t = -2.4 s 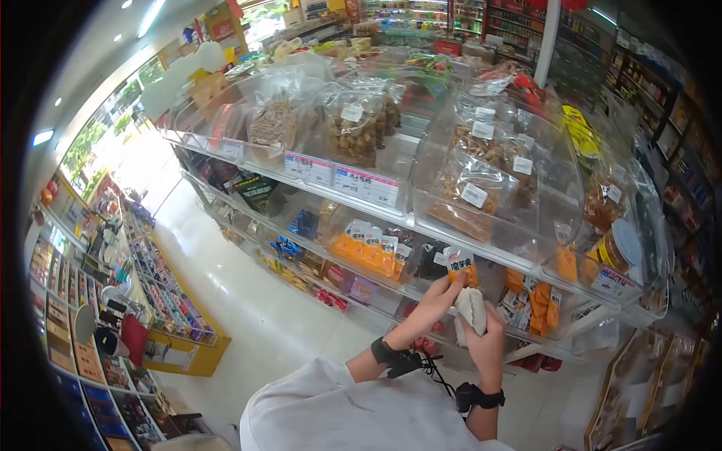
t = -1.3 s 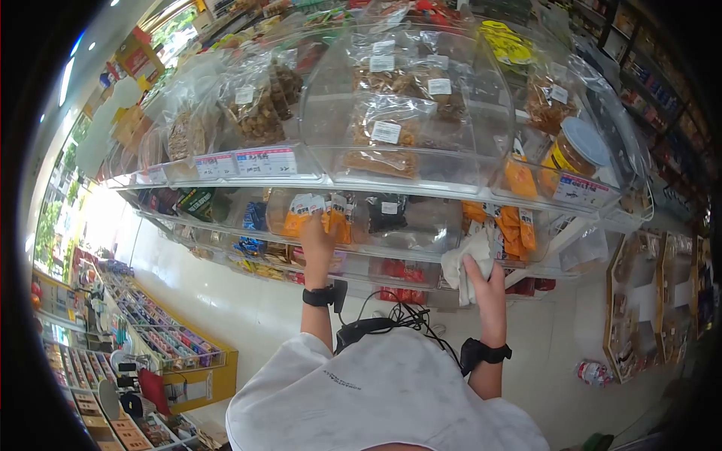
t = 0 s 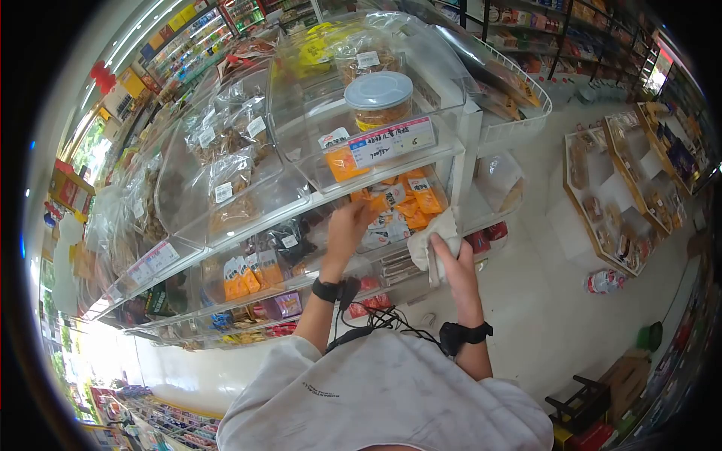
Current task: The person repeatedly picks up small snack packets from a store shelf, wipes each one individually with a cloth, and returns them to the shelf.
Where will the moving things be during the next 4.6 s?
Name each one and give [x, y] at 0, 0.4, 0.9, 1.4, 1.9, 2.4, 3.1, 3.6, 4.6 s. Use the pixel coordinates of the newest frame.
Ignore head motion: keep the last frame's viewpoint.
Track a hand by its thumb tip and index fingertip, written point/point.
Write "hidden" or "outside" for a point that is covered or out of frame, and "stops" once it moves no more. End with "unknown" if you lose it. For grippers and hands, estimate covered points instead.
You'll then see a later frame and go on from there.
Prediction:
white wiping cloth: [434, 242] [411, 235] [400, 238] [391, 209] [380, 225] [401, 225] [386, 240] [364, 268] [350, 269]
orange and white snack packet: [371, 205] [404, 206] [377, 233] [326, 225] [360, 238] [351, 221] [368, 235] [338, 252] [303, 250]
left hand: [366, 211]/[366, 204] [391, 252]/[394, 225] [357, 254]/[359, 236] [313, 240]/[318, 231] [360, 253]/[360, 240] [338, 245]/[338, 232] [358, 256]/[362, 245] [311, 235]/[325, 234] [278, 252]/[293, 247]
right hand: [436, 236]/[433, 235] [404, 225]/[402, 226] [390, 237]/[389, 231] [380, 211]/[382, 208] [370, 214]/[376, 201] [412, 206]/[414, 196] [376, 226]/[383, 212] [349, 263]/[354, 256] [336, 256]/[345, 239]

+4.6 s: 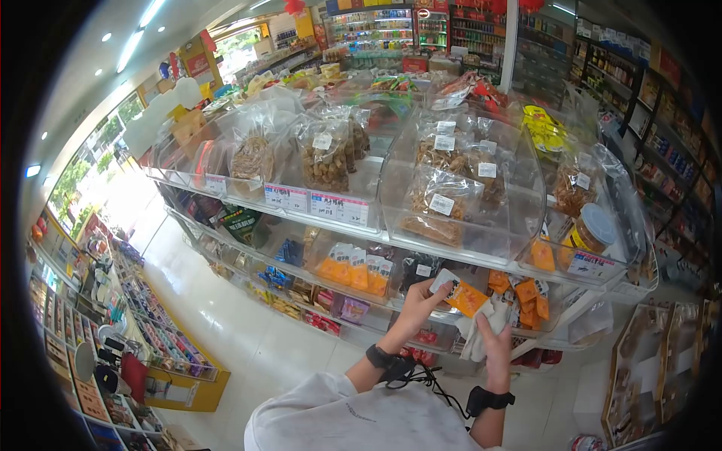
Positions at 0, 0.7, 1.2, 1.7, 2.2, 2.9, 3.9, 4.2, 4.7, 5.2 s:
white wiping cloth: [483, 330] [471, 329] [514, 335] [556, 361] [566, 363] [533, 336] [538, 327] [540, 321] [509, 318] [493, 327]
orange and white snack packet: [460, 293] [429, 288] [368, 264] hidden hidden hidden hidden hidden hidden hidden
orange and white snack packet: hidden hidden hidden hidden [531, 289] [532, 320] [520, 322] [525, 305] [474, 302] [467, 314]
left hand: [449, 284]/[455, 286] [423, 266]/[429, 270] [385, 245]/[383, 244] [528, 302]/[536, 287] [531, 306]/[535, 288] [515, 338]/[532, 317] [508, 327]/[504, 329] [499, 309]/[493, 298] [467, 286]/[478, 298] [469, 300]/[469, 308]
right hand: [484, 315]/[491, 304] [464, 321]/[466, 318] [517, 325]/[518, 316] [567, 357]/[568, 347] [581, 364]/[575, 350] [544, 320]/[541, 314] [546, 313]/[548, 306] [534, 309]/[541, 302] [507, 322]/[509, 313] [478, 323]/[482, 313]

